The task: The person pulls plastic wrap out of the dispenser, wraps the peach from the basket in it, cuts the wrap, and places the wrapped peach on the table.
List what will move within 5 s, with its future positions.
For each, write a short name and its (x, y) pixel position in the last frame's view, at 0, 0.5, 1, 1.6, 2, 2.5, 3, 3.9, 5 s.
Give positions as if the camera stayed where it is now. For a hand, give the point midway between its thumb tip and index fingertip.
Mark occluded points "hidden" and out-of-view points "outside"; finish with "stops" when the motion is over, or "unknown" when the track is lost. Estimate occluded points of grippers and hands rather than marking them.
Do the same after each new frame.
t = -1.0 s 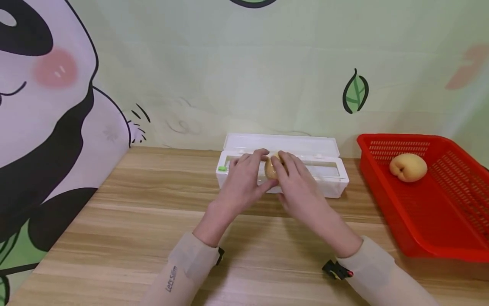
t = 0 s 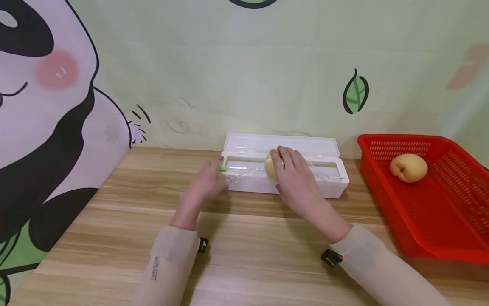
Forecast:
yellow peach: (276, 166) (277, 164) (277, 163) (278, 157) (278, 155) (280, 153) (282, 152) (287, 149) (291, 152)
clear plastic wrap sheet: (256, 172) (257, 169) (257, 167) (258, 164) (257, 162) (258, 159) (259, 158) (262, 155) (264, 159)
left hand: (222, 168) (231, 167) stops
right hand: (271, 167) (272, 165) (272, 161) (273, 156) (273, 154) (274, 153) (276, 151) (279, 149) (283, 154)

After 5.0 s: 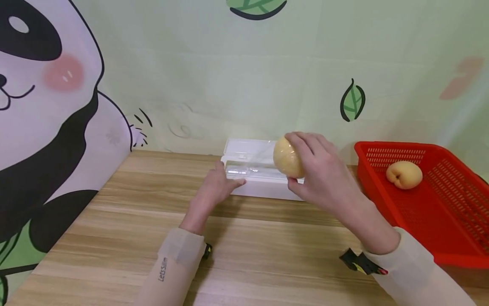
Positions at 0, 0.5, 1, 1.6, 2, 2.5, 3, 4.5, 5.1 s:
yellow peach: (290, 157) (285, 166) (285, 190) (281, 208) (280, 210) (279, 206) (279, 200) (277, 190) (278, 181)
clear plastic wrap sheet: (263, 164) (258, 175) (255, 197) (255, 210) (254, 209) (255, 206) (255, 200) (256, 186) (257, 180)
right hand: (281, 159) (276, 168) (276, 187) (273, 206) (271, 206) (270, 199) (273, 196) (270, 194) (275, 181)

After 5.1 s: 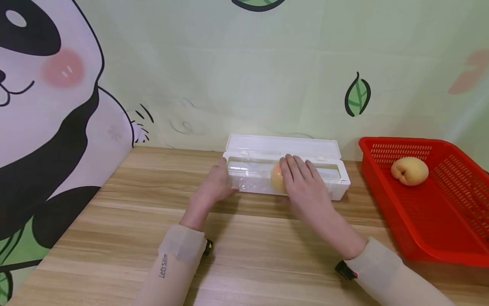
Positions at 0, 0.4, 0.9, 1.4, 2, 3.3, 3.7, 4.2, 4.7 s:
yellow peach: (281, 177) (281, 174) (280, 171) (279, 168) (281, 163) (284, 157) (286, 156) (288, 157) (289, 161)
clear plastic wrap sheet: (259, 176) (259, 170) (258, 166) (257, 164) (258, 159) (259, 154) (259, 154) (260, 154) (260, 160)
right hand: (278, 177) (278, 174) (278, 163) (276, 163) (277, 157) (277, 152) (278, 152) (280, 153) (282, 157)

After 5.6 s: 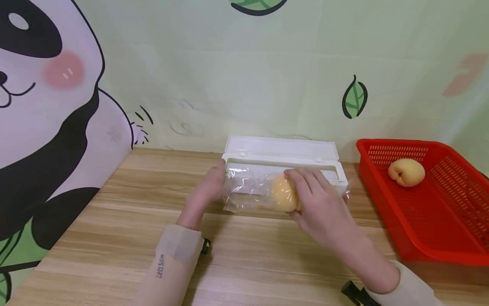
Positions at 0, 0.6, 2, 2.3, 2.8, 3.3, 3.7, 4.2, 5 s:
yellow peach: (287, 192) (283, 206) (284, 197) (283, 195) (283, 190) (286, 186) (287, 181) (285, 177) (283, 171)
clear plastic wrap sheet: (258, 187) (256, 200) (264, 200) (266, 195) (270, 191) (269, 189) (269, 183) (270, 178) (264, 170)
left hand: (226, 174) (222, 167) (273, 194) (272, 187) (271, 177) (271, 171) (276, 181) (273, 170) (258, 160)
right hand: (282, 188) (277, 201) (277, 192) (276, 191) (280, 191) (287, 186) (289, 182) (285, 181) (279, 174)

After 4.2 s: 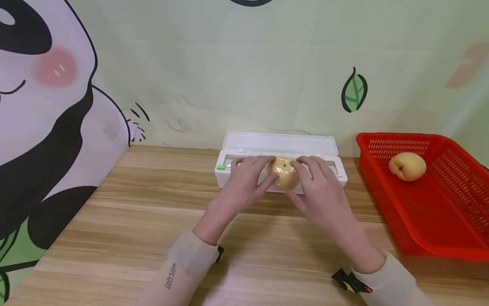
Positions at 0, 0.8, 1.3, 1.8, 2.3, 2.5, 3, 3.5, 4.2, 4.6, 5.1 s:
yellow peach: (283, 173) (281, 167) (281, 166) (281, 165) (280, 161) (281, 159) (281, 154) (281, 152) (282, 149) (284, 147) (287, 150)
clear plastic wrap sheet: (268, 174) (262, 166) (259, 165) (258, 165) (258, 161) (258, 159) stops
left hand: (271, 167) (255, 156) (242, 160) (222, 165) (232, 165) stops
right hand: (283, 177) (277, 170) (277, 167) (277, 166) (277, 161) (277, 158) (277, 155) (277, 153) (278, 152) (280, 151) (282, 155)

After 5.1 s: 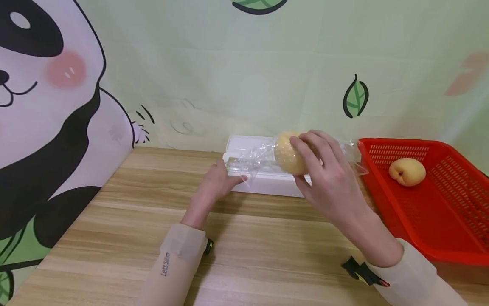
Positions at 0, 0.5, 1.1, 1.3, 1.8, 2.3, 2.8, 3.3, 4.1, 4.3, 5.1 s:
yellow peach: (291, 153) (291, 176) (289, 205) (286, 209) (285, 213) (286, 215) stops
clear plastic wrap sheet: (264, 158) (261, 177) (260, 203) (260, 205) (262, 217) (264, 219) (268, 216) (264, 211) stops
left hand: (232, 168) (228, 171) (224, 163) (238, 160) (273, 204) (274, 206) (271, 207) (252, 174) (227, 169) stops
right hand: (286, 158) (286, 179) (282, 205) (280, 206) (277, 210) (279, 213) (284, 209) (297, 201) (254, 175) (245, 175) (226, 176)

